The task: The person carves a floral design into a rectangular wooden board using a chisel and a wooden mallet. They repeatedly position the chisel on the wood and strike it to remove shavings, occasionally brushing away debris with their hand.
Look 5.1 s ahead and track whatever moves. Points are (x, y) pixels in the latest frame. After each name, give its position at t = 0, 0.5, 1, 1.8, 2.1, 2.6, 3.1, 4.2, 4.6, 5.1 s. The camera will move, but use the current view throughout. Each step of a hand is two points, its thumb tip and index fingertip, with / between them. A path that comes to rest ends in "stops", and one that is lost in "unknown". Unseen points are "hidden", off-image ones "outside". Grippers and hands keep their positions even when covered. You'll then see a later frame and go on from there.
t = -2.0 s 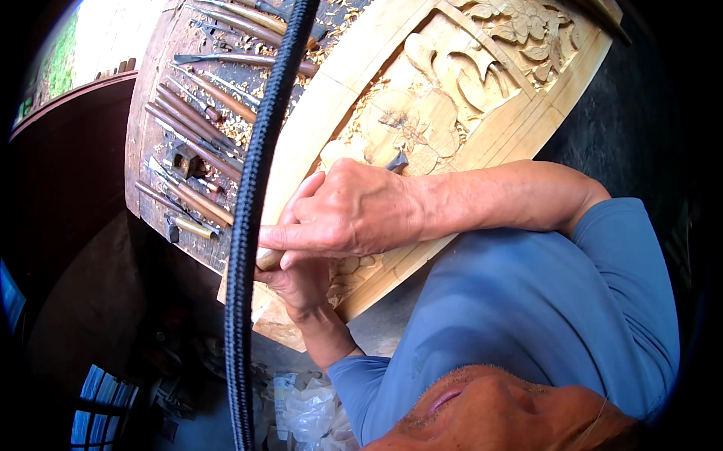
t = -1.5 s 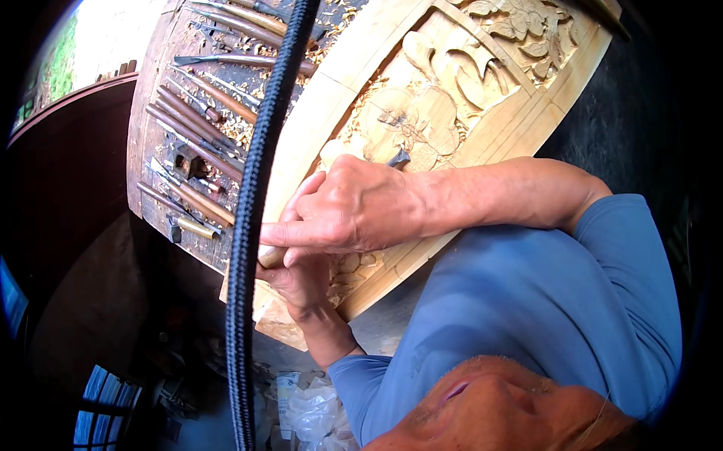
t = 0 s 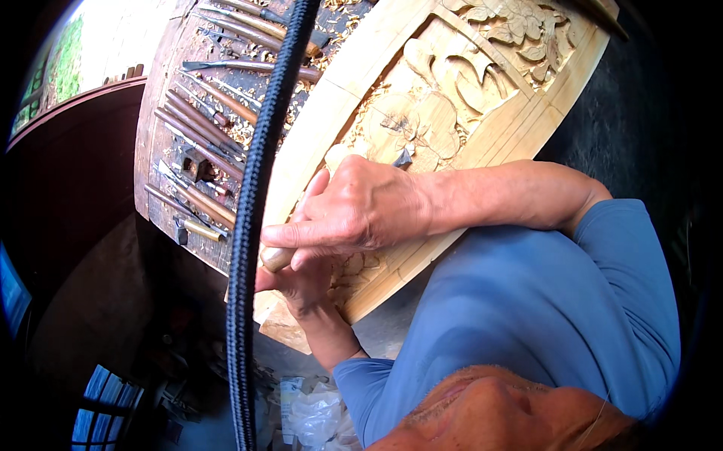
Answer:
fishtail chisel with wooden handle: (339, 209) (456, 259) (524, 286) (431, 234) (395, 250) (406, 245) (402, 236) stops
left hand: (239, 289)/(317, 181) (387, 223)/(363, 178) (520, 214)/(502, 169) (339, 332)/(371, 235) (320, 338)/(357, 237) (332, 326)/(390, 192) (375, 338)/(391, 195) (370, 331)/(395, 196) (366, 328)/(394, 198) (352, 283)/(394, 195)
right hand: (307, 253)/(271, 230) (422, 303)/(396, 304) (483, 338)/(478, 331) (404, 290)/(390, 285) (385, 297)/(373, 297) (434, 330)/(423, 281) (416, 333)/(410, 281) (419, 336)/(405, 285) (418, 334)/(405, 286) (409, 322)/(402, 280)

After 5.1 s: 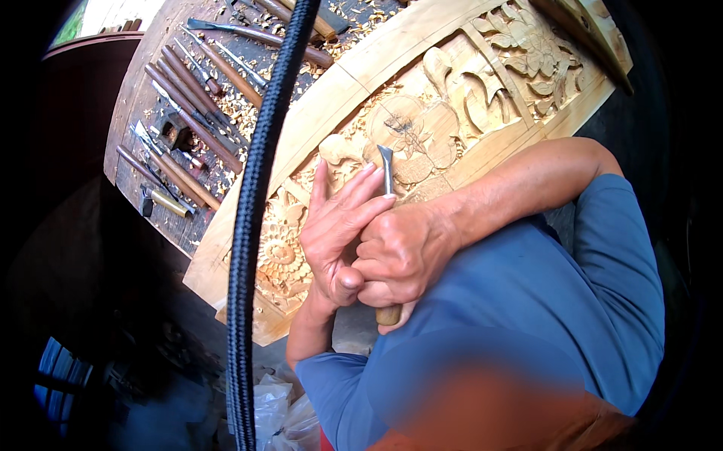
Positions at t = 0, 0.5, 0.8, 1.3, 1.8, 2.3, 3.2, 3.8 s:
fishtail chisel with wooden handle: (389, 232) (385, 230) (382, 230) (382, 226) (382, 225) (383, 222) (410, 72) (320, 96)
left hand: (353, 280)/(386, 193) (364, 227)/(386, 192) (359, 224)/(383, 192) (361, 216)/(385, 189) (360, 216)/(385, 190) (360, 211)/(387, 186) (395, 143)/(390, 138) (356, 122)/(342, 117)
right hand: (385, 314)/(383, 274) (377, 307)/(382, 272) (374, 305)/(377, 271) (373, 293)/(378, 265) (373, 298)/(379, 264) (373, 300)/(380, 262) outside (225, 13)/(222, 58)

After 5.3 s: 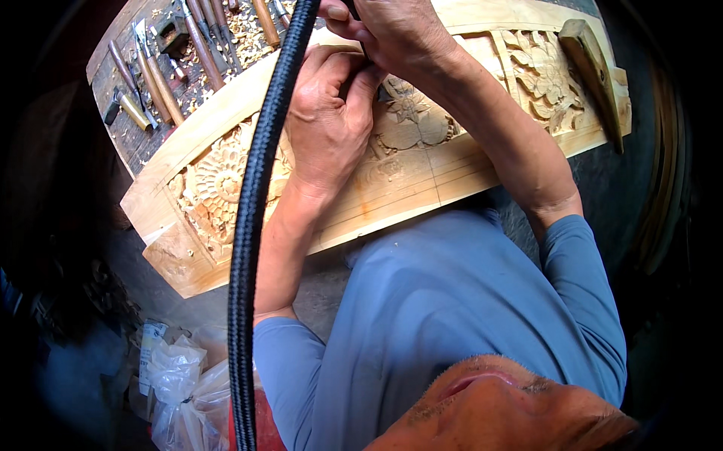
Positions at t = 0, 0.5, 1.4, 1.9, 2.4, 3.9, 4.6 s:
fishtail chisel with wooden handle: (361, 39) (379, 36) (439, 1) (510, 8) hidden (371, 180) (340, 181)
left hand: (377, 69)/(372, 64) (381, 86)/(369, 83) (351, 80)/(353, 64) (375, 101)/(378, 98) (386, 99)/(383, 98) (276, 267)/(339, 214) (232, 275)/(292, 253)

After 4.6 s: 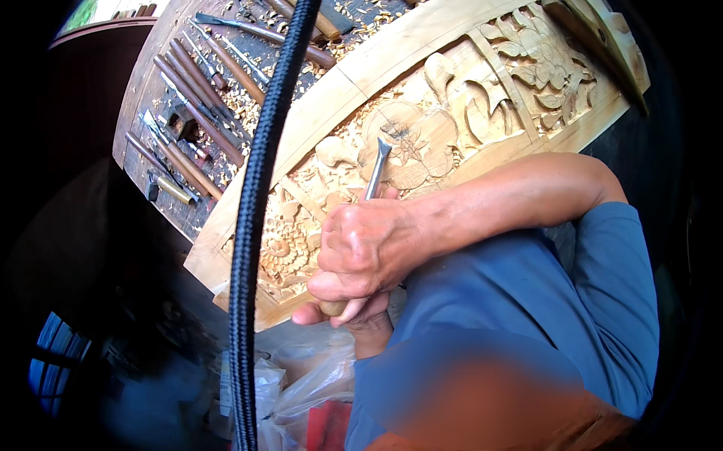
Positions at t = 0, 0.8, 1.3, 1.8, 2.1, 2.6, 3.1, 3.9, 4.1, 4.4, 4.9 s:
fishtail chisel with wooden handle: (361, 225) (350, 223) (371, 227) (402, 246) (381, 243) (384, 232) (385, 225) outside outside (513, 54) (476, 84)
left hand: (282, 315)/(327, 294) (264, 302)/(303, 234) (281, 305)/(320, 242) (303, 292)/(333, 230) (318, 297)/(344, 241) (327, 285)/(351, 237) (336, 265)/(359, 226) (486, 205)/(472, 179) (404, 70)/(354, 35) (506, 76)/(477, 13) (487, 79)/(490, 56)
right hand: (350, 313)/(336, 278) (321, 316)/(330, 269) (337, 312)/(350, 269) (341, 323)/(378, 303) (347, 313)/(378, 292) (342, 316)/(378, 284) (363, 308)/(377, 279) unknown

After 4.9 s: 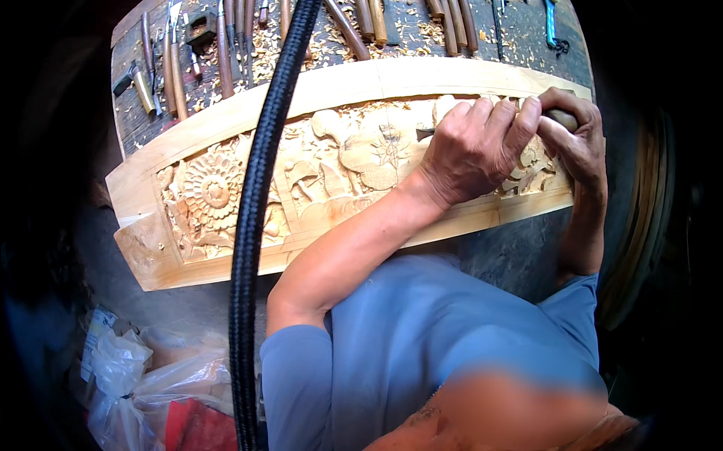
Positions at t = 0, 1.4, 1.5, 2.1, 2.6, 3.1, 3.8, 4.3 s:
fishtail chisel with wooden handle: (497, 123) (486, 118) (487, 117) (490, 106) (487, 101) (482, 93) (505, 123) (509, 126)
left hand: (510, 121)/(525, 95) (513, 113)/(519, 87) (512, 112)/(519, 84) (504, 102)/(522, 75) (494, 99)/(525, 74) (490, 100)/(517, 60) (539, 126)/(545, 93) (537, 150)/(550, 74)
right hand: (530, 118)/(528, 113) (523, 109)/(520, 107) (522, 105)/(519, 105) (618, 55)/(555, 54) unknown

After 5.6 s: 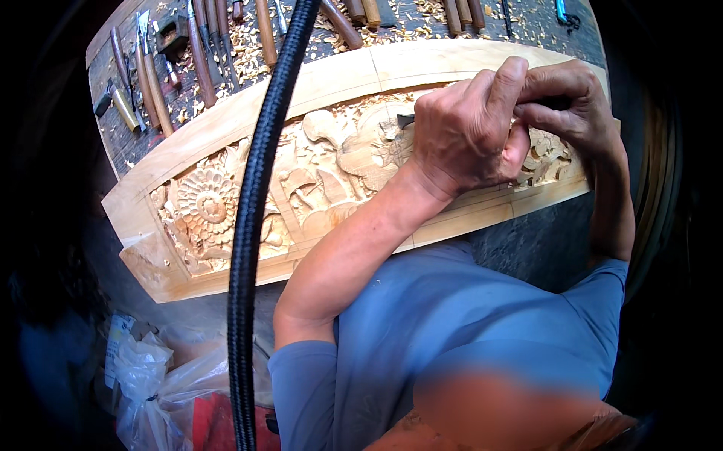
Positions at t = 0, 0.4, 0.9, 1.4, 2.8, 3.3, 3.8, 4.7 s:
fishtail chisel with wooden handle: (488, 112) (482, 102) (478, 99) (483, 100) (461, 77) (432, 60) (506, 156) (537, 124)
left hand: (510, 118)/(516, 62) (495, 103)/(511, 60) (490, 99)/(504, 61) (490, 98)/(508, 54) (464, 68)/(466, 30) (440, 51)/(408, 6) (528, 142)/(540, 96) (299, 112)/(294, 97)
right hand: (519, 116)/(509, 99) (511, 105)/(510, 94) (507, 102)/(507, 90) (513, 103)/(512, 88) (488, 68)/(484, 55) (453, 44)/(438, 33) (563, 162)/(537, 134) (539, 159)/(542, 133)

